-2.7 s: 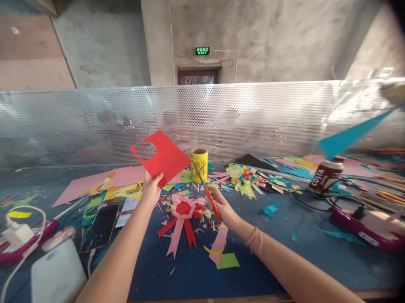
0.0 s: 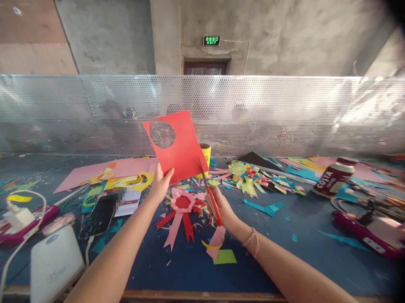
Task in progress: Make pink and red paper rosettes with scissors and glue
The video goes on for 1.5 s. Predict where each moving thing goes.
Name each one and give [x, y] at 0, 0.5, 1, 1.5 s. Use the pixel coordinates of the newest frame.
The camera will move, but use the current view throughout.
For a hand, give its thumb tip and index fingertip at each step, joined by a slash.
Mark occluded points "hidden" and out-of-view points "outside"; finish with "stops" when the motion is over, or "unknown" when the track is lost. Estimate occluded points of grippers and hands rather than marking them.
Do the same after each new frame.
red paper sheet with round cutout: [177, 147] [183, 150] [184, 151] [186, 151]
left hand: [175, 168]/[165, 155] [177, 170]/[170, 157] [179, 172]/[173, 159] [181, 172]/[174, 159]

